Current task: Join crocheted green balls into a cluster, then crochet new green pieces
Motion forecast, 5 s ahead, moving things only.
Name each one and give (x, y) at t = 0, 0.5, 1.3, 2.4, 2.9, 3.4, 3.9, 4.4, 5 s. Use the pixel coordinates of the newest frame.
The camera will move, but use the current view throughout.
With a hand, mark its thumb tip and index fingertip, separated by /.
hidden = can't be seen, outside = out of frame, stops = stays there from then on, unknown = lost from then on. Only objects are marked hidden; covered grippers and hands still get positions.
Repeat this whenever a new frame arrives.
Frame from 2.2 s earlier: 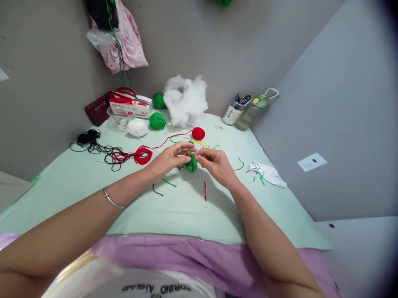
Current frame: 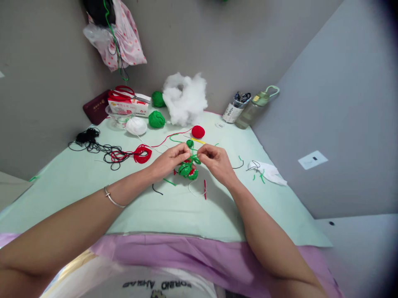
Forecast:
green and red crocheted ball cluster: (187, 169) (187, 168) (183, 163) (179, 158) (179, 157) (181, 160) (183, 160) (183, 160) (183, 164)
needle threaded with green yarn: (196, 152) (197, 152) (200, 148) (207, 145) (219, 144) (194, 149) (192, 150) (192, 150) (192, 153)
left hand: (195, 154)/(187, 158) (194, 153)/(187, 157) (190, 152)/(186, 148) (185, 146)/(183, 143) (183, 146)/(182, 142) (189, 149)/(186, 146) (188, 149)/(187, 146) (189, 149)/(188, 147) (190, 151)/(191, 151)
right hand: (200, 158)/(199, 160) (200, 155)/(200, 158) (200, 148)/(201, 152) (208, 144)/(210, 141) (222, 137)/(224, 134) (197, 151)/(195, 152) (196, 154)/(192, 155) stops

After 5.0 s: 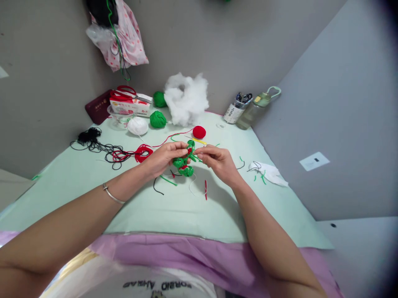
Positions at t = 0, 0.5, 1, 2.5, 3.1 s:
left hand: (191, 151)/(192, 151) (193, 153)/(193, 156) (194, 152)/(194, 155) (194, 154)/(190, 155) (192, 161)/(189, 159)
right hand: (197, 155)/(193, 155) (198, 156)/(192, 156) (199, 156)/(194, 156) (196, 156)/(194, 156) (193, 159)/(190, 166)

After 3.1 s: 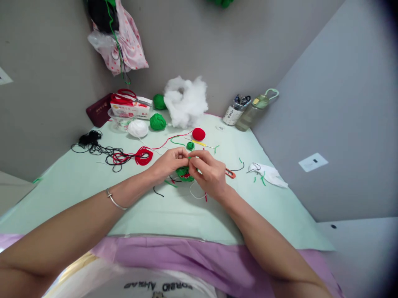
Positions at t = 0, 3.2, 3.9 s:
left hand: (192, 162)/(189, 161) (119, 98)/(109, 87) (131, 77)/(124, 64)

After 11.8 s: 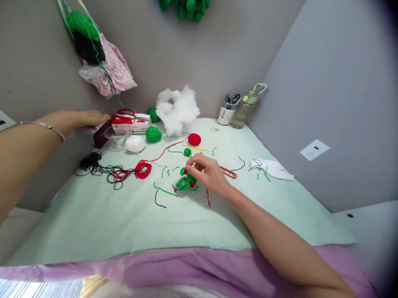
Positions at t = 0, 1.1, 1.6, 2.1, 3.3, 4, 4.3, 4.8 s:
green and red crocheted ball cluster: (187, 180) (186, 180) (186, 174) (187, 179) (184, 186) (179, 176) stops
needle threaded with green yarn: hidden hidden hidden (193, 159) (215, 145) (213, 140) (219, 142) (190, 160)
right hand: (188, 167)/(189, 171) (189, 167)/(188, 171) (192, 158)/(194, 161) (195, 158)/(196, 160) (214, 140)/(216, 145) (214, 139)/(214, 140) (221, 134)/(223, 136) (193, 159)/(192, 163)

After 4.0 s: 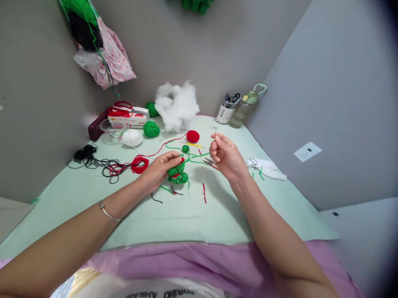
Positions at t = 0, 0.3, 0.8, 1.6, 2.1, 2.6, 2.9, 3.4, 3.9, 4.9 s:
green and red crocheted ball cluster: (177, 172) (178, 172) (176, 170) (182, 170) (182, 170) (182, 176) (181, 183) (178, 188) (172, 190) (171, 181)
needle threaded with green yarn: (213, 137) (219, 140) (190, 156) (187, 160) (186, 161) (186, 158) (187, 164) (194, 150) (204, 145) (190, 156)
left hand: (185, 158)/(182, 161) (186, 159)/(183, 163) (182, 155)/(182, 157) (185, 161)/(183, 161) (184, 160)/(182, 159) (187, 162)/(187, 164) (190, 168)/(188, 174) (193, 172)/(189, 177) (191, 175)/(188, 179) (185, 162)/(182, 166)
right hand: (215, 136)/(213, 137) (221, 131)/(223, 133) (193, 155)/(191, 159) (189, 164)/(188, 168) (186, 163)/(186, 161) (188, 157)/(187, 159) (185, 164)/(187, 168) (192, 151)/(194, 156) (206, 145)/(207, 146) (191, 156)/(192, 160)

